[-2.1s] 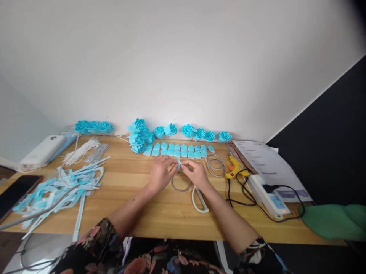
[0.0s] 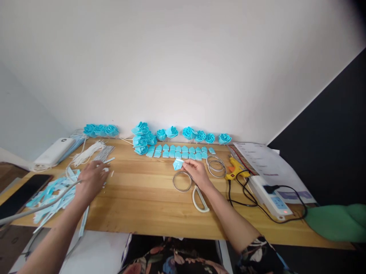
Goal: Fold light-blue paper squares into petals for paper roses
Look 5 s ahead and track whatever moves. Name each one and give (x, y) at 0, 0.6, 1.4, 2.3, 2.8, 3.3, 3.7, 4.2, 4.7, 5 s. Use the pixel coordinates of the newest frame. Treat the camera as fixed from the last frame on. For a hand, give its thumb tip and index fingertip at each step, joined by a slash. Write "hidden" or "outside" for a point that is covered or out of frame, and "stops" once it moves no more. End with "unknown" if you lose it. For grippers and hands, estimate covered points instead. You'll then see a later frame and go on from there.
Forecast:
left hand: (111, 169)/(111, 168) (176, 160)/(174, 165) (176, 164)/(177, 166) (178, 166)/(178, 170) (174, 158)/(175, 163) (179, 166)/(176, 169) (178, 167)/(176, 168) (176, 165)/(174, 167) (175, 162)/(174, 165) (177, 165)/(177, 167)

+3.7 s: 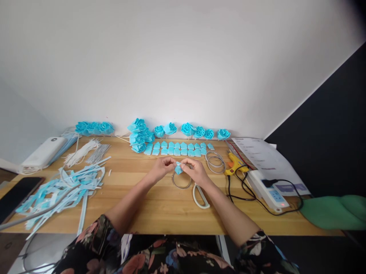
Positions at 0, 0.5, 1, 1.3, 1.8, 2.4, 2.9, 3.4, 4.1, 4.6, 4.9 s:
light-blue folded paper petal: (178, 169) (177, 167) (177, 165) (179, 165) (178, 165) (179, 166) (178, 165) (174, 168) (155, 182) stops
white-handled scissors: (200, 194) (200, 194) (200, 194) (200, 194) (200, 194) (200, 194) (200, 194) (200, 194) (198, 189) (199, 187) (205, 178)
thin white tape roll: (182, 178) (182, 178) (182, 178) (182, 178) (182, 178) (182, 178) (182, 178) (182, 178) (182, 178) (182, 173) (174, 161)
left hand: (178, 165)/(175, 166) (176, 163)/(173, 165) (175, 160)/(173, 163) (176, 163)/(176, 165) (176, 163)/(178, 164) (176, 164)/(178, 165) (173, 161)/(176, 163) (100, 182)/(100, 184) (149, 184)/(152, 181) (179, 180)/(178, 181) (173, 156)/(171, 161)
right hand: (181, 164)/(180, 167) (182, 163)/(181, 166) (182, 163)/(181, 164) (182, 163)/(180, 164) (182, 164)/(179, 165) (181, 164)/(178, 166) (182, 164)/(179, 166) (182, 164)/(179, 166) (194, 172)/(189, 168) (198, 190)/(198, 177) (205, 178)/(203, 168)

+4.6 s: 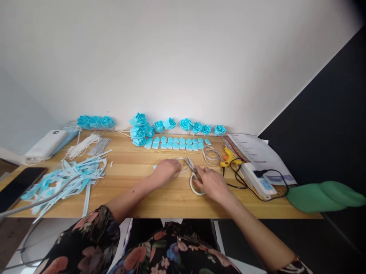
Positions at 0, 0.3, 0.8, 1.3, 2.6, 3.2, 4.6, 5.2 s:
white-handled scissors: (196, 177) (202, 168) (197, 148) (206, 147) (193, 182) (193, 177) (204, 181) (203, 166)
thin white tape roll: (181, 164) (174, 151) (185, 163) (196, 159) (182, 156) (185, 160) (182, 162) (182, 162)
short piece of white tape: hidden hidden hidden hidden hidden hidden (189, 167) (181, 168)
left hand: (178, 170)/(177, 172) (173, 146)/(171, 151) (184, 151)/(186, 158) (189, 171)/(194, 155) (172, 155)/(181, 161) (180, 165)/(184, 164) (188, 168)/(184, 173) (181, 169)/(178, 174)
right hand: (196, 179)/(196, 168) (202, 168)/(200, 160) (197, 155)/(193, 149) (200, 148)/(201, 143) (200, 186)/(185, 184) (199, 181)/(184, 179) (194, 181)/(194, 171) (185, 167)/(183, 167)

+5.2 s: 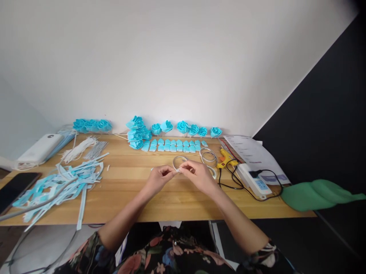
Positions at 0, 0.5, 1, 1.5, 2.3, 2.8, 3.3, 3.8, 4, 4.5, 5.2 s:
light-blue folded paper petal: (154, 171) (154, 171) (154, 171) (159, 164) (172, 161) (169, 153) (168, 155) (166, 155) (166, 156) stops
short piece of white tape: (178, 170) (163, 156) hidden hidden (174, 145) (177, 140) (174, 141) (175, 144) (173, 151) (167, 154) (168, 154)
left hand: (178, 171)/(175, 176) (148, 163)/(151, 161) (149, 166)/(151, 167) (159, 160)/(160, 162) (170, 157)/(169, 164) (165, 154)/(164, 158) (164, 151)/(165, 154) (162, 152)/(162, 157) (163, 153)/(163, 157) (164, 153)/(164, 159) (165, 154)/(165, 160)
right hand: (182, 169)/(180, 169) (166, 164)/(160, 156) (159, 166)/(150, 158) (162, 159)/(152, 149) (175, 156)/(171, 144) (177, 151)/(178, 141) (173, 156)/(175, 143) (175, 153)/(176, 146) (175, 153)/(175, 154) (172, 155)/(170, 156) (173, 154)/(172, 156)

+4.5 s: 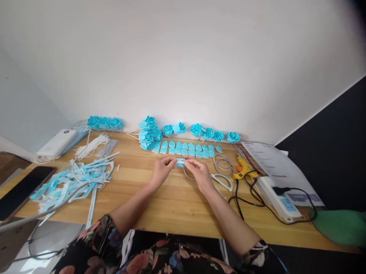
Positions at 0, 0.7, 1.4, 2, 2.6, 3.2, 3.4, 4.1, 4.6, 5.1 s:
left hand: (176, 159)/(176, 165) (178, 160)/(177, 166) (178, 161)/(176, 166) (180, 163)/(179, 167) (179, 161)/(179, 166) (179, 160)/(179, 163) (179, 163)/(176, 164) (178, 163)/(178, 166) (179, 164)/(175, 165) (172, 159)/(170, 160)
right hand: (185, 162)/(183, 163) (186, 161)/(185, 162) (187, 160)/(184, 161) (186, 163)/(185, 152) (187, 162)/(187, 153) (186, 163)/(185, 154) (186, 164)/(185, 154) (186, 165)/(183, 154) (186, 165)/(183, 155) (189, 168)/(183, 160)

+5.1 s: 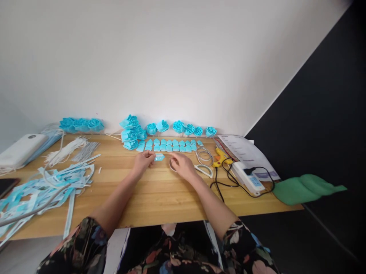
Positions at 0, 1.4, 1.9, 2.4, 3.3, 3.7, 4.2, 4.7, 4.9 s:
thin white tape roll: (176, 165) (187, 155) (204, 158) (203, 155) stops
thin grey empty tape rings: (204, 157) (204, 157) (204, 157) (211, 145) (206, 144) stops
right hand: (173, 161)/(168, 155) (193, 155)/(190, 156) (205, 157)/(205, 157) (213, 149)/(208, 145) (207, 145)/(204, 140) (204, 158)/(204, 157) (204, 147)/(203, 145) unknown

